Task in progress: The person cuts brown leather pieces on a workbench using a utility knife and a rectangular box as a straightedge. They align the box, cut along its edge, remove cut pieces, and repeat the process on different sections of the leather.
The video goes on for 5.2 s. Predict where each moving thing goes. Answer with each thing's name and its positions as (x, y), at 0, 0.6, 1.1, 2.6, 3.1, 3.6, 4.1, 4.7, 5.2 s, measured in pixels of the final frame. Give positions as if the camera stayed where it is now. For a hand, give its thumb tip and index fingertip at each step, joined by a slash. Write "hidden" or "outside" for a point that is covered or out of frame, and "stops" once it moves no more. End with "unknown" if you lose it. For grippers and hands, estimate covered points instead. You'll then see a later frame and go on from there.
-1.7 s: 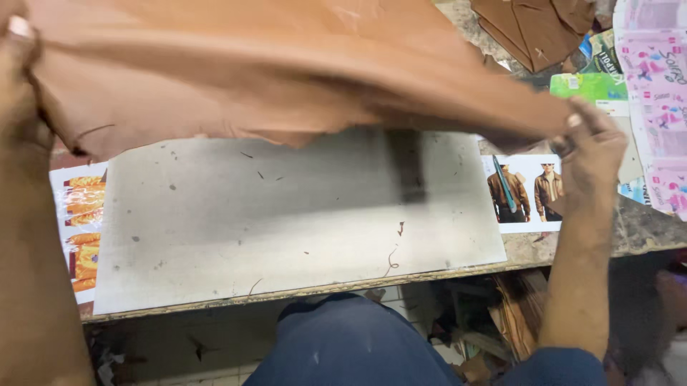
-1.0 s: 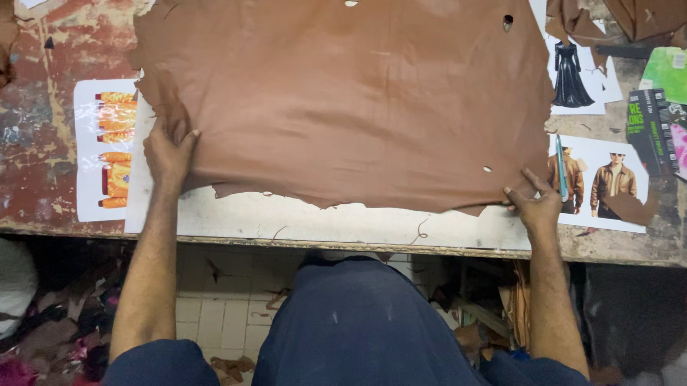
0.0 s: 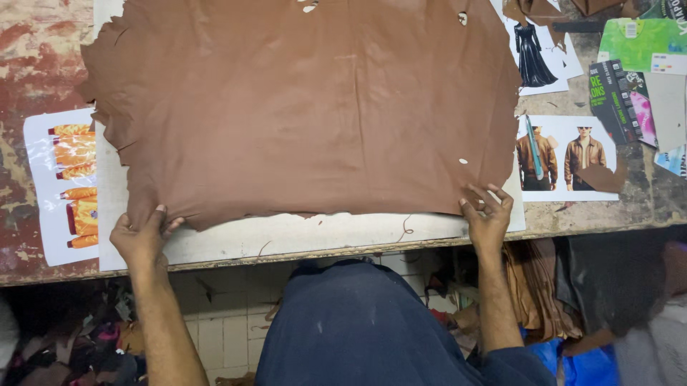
brown leather hide: (308, 96) (305, 105) (297, 103) (338, 116) stops
green cardboard box template: (644, 45) (644, 45) (644, 45) (644, 45) (623, 58) hidden hidden (401, 177) (411, 177)
left hand: (161, 208)/(148, 206) (178, 217)/(145, 221) (199, 222)/(148, 211) (515, 260)/(528, 215) (559, 252)/(555, 236) (528, 255)/(510, 240) (404, 247)/(399, 227) (337, 234)/(339, 223) (360, 205)/(355, 180)
right hand: (462, 203)/(472, 187) (437, 188)/(460, 162) (211, 166)/(238, 118) (533, 158)/(548, 134) (639, 86)/(640, 63) unknown

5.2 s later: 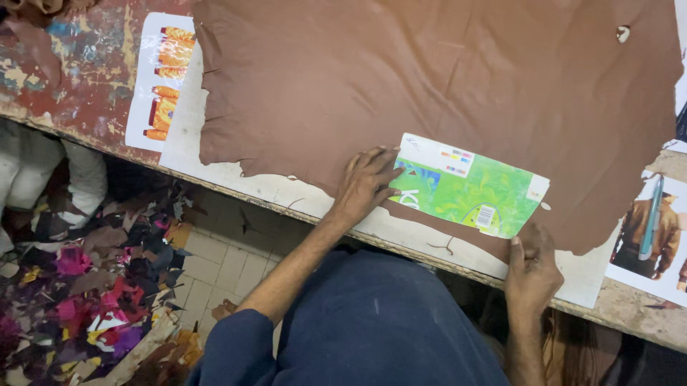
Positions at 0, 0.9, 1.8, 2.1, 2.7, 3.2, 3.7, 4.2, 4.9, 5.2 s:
green cardboard box template: (467, 187) (497, 175) (472, 187) (493, 207) (511, 226) (515, 225) (508, 220) (507, 223) (508, 232) (515, 231)
teal utility knife: (652, 218) (652, 218) (652, 218) (652, 218) (623, 208) (564, 220) (551, 209) (555, 211) stops
left hand: (397, 195)/(402, 168) (402, 191)/(406, 157) (446, 203)/(440, 164) (476, 219)/(446, 169) (472, 220)/(442, 176) (470, 225)/(443, 177) (461, 224)/(438, 175) (460, 224)/(437, 177) (467, 227)/(422, 192) (465, 230)/(426, 193)
right hand: (513, 241)/(538, 226) (520, 252)/(528, 228) (516, 243)/(517, 226) (555, 265)/(561, 246) (627, 229)/(641, 222) (574, 232)/(580, 214) (551, 222)/(557, 204) stops

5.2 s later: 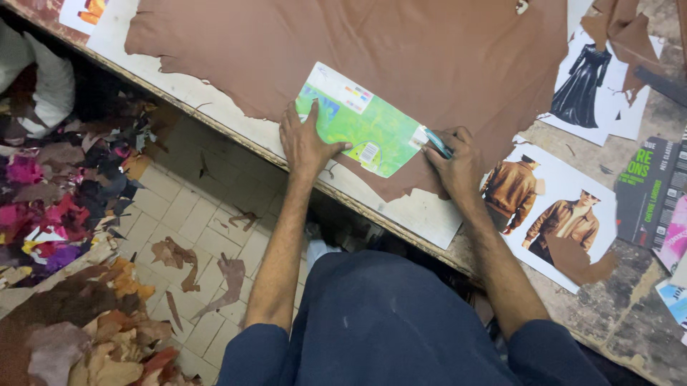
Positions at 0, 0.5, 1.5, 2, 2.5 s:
green cardboard box template: (359, 121) (358, 122) (346, 130) (347, 129) (352, 130)
teal utility knife: (438, 144) (446, 126) (325, 78) (368, 102) (447, 159)
left hand: (349, 147)/(315, 101) (346, 151)/(310, 105) (355, 164)/(323, 101) (355, 164)/(328, 100) (357, 163)/(335, 106)
right hand: (424, 149)/(431, 131) (447, 137)/(450, 122) (331, 87)/(320, 74) (371, 109)/(359, 98) (460, 173)/(444, 150)

